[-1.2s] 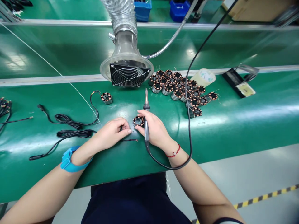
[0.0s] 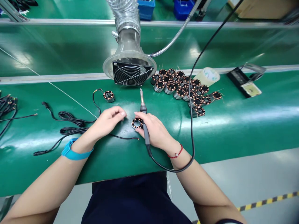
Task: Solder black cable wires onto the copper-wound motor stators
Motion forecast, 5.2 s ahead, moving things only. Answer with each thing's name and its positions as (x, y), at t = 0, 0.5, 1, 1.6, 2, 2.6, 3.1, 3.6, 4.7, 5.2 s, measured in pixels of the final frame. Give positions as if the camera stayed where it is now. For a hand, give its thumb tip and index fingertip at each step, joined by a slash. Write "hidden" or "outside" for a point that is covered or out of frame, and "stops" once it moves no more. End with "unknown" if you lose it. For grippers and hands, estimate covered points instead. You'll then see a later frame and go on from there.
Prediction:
soldering iron: (145, 123) (145, 124) (145, 124) (155, 120) (153, 123) (153, 122) (153, 126) (165, 134) (168, 144) (164, 141)
bundled black cable: (72, 131) (72, 131) (72, 131) (75, 131) (73, 131) (76, 132) (77, 132) (78, 132) stops
thin silver solder wire: (65, 94) (78, 64) (68, 87) (70, 76) (62, 93) (68, 81) (67, 87) (67, 97) (77, 98) (77, 98)
left hand: (127, 113)/(127, 118) (123, 110)/(122, 114) (131, 115)/(128, 120) (128, 139)/(128, 139) (129, 126)/(125, 128) (131, 122)/(130, 133) (136, 127)/(135, 134) (131, 121)/(130, 124) stops
right hand: (137, 128)/(133, 114) (139, 128)/(133, 115) (138, 128)/(133, 114) (153, 125)/(145, 108) (138, 125)/(143, 108) (137, 126)/(144, 109) (136, 125)/(142, 112) (150, 127)/(151, 113) (153, 135)/(151, 131) (149, 134)/(149, 126)

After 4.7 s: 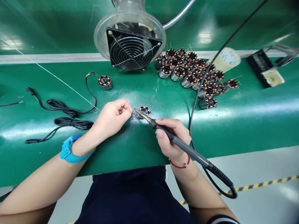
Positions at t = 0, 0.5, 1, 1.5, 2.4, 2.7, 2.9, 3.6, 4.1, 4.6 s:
soldering iron: (177, 141) (171, 137) (147, 112) (146, 112) (154, 113) (151, 113) (151, 112) (170, 138) (172, 144) (173, 144)
copper-wound motor stator: (144, 112) (144, 112) (140, 108) (141, 111) (144, 112) stops
thin silver solder wire: (61, 82) (60, 81) (54, 78) (46, 70) (45, 64) (50, 68) (50, 71) (52, 75) (59, 79) (61, 80)
left hand: (130, 112)/(129, 115) (130, 111)/(129, 114) (129, 111)/(129, 114) (127, 109)/(127, 109) (129, 113)/(130, 116) stops
right hand: (157, 129)/(156, 124) (153, 128)/(153, 119) (139, 110)/(132, 96) (137, 114)/(132, 98) (141, 112)/(139, 94) (140, 114)/(136, 97) (140, 115)/(136, 97) (154, 130)/(157, 120) (155, 133)/(154, 128) (156, 134)/(156, 128)

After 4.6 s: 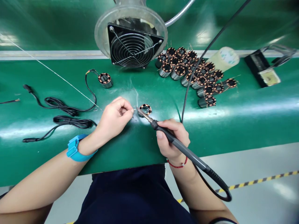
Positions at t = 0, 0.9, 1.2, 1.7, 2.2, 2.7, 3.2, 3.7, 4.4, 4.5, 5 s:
soldering iron: (175, 142) (148, 112) (151, 107) (153, 113) (154, 112) (153, 113) (164, 118) (185, 143) (187, 148) (187, 148) (170, 133)
thin silver solder wire: (61, 77) (55, 73) (54, 63) (53, 51) (55, 56) (58, 62) (61, 69) (74, 72) (76, 78) (76, 78) (75, 76)
left hand: (132, 111)/(131, 113) (130, 111)/(131, 112) (134, 109)/(132, 111) (133, 110)/(137, 110) (133, 111)/(137, 115) (132, 112)/(134, 115) (131, 112)/(133, 114) (133, 116)/(134, 118) stops
right hand: (158, 131)/(158, 126) (142, 111)/(133, 96) (143, 107)/(140, 91) (140, 111)/(138, 96) (142, 111)/(140, 95) (143, 112)/(138, 99) (151, 113)/(150, 95) (165, 129)/(167, 123) (161, 133)/(162, 129) (161, 133)/(163, 128) (153, 122)/(156, 104)

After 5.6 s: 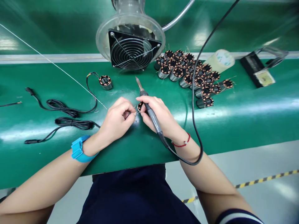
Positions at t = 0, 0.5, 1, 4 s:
soldering iron: (150, 112) (147, 112) (145, 114) (185, 94)
copper-wound motor stator: (141, 108) (141, 108) (139, 112) (35, 24)
bundled black cable: (73, 123) (72, 123) (70, 124) outside
thin silver solder wire: (65, 73) (57, 89) (56, 82) outside
left hand: (132, 113)/(134, 116) (131, 110)/(128, 112) (136, 113)/(134, 114) (66, 80)/(67, 89)
right hand: (144, 111)/(136, 101) (142, 114)/(135, 98) (138, 116)/(132, 101) (178, 94)/(177, 86)

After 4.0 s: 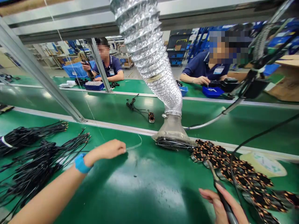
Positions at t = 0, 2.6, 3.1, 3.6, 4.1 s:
soldering iron: (223, 199) hidden (195, 215) (188, 213) outside
thin silver solder wire: (96, 123) (70, 143) (117, 141) (119, 155) (125, 140)
bundled black cable: hidden (49, 192) (105, 185) (117, 187) (112, 185)
bundled black cable: hidden (45, 203) (107, 194) (120, 202) (119, 194)
left hand: (125, 148)/(122, 153) (90, 169)/(88, 167) (138, 189)/(134, 192) (152, 205)/(149, 207) (143, 178)/(138, 179)

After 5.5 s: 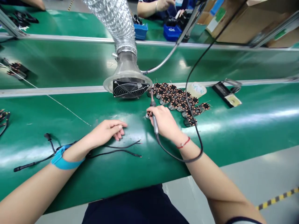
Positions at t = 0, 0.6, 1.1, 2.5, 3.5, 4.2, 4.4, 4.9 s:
soldering iron: (154, 115) (148, 130) (144, 133) (147, 131) (153, 133) (149, 138) (154, 132) (159, 147)
thin silver solder wire: (58, 103) (64, 98) (70, 103) (68, 101) (68, 110) (63, 116) (65, 111) (67, 117)
bundled black cable: (70, 145) (70, 145) (70, 145) (70, 145) (78, 143) stops
copper-wound motor stator: (149, 114) (141, 129) (137, 133) (139, 131) stops
left hand: (125, 126)/(127, 130) (133, 126)/(131, 129) (132, 131)/(129, 135) (127, 131)/(127, 135) (128, 128)/(130, 139) (134, 136)/(130, 140) (131, 130)/(128, 132) (128, 129)/(126, 132)
right hand: (152, 116)/(146, 111) (142, 133)/(138, 123) (137, 138)/(134, 127) (139, 135)/(136, 126) (136, 133)/(144, 118) (135, 136)/(141, 124) (142, 131)/(145, 119) (147, 139)/(147, 126)

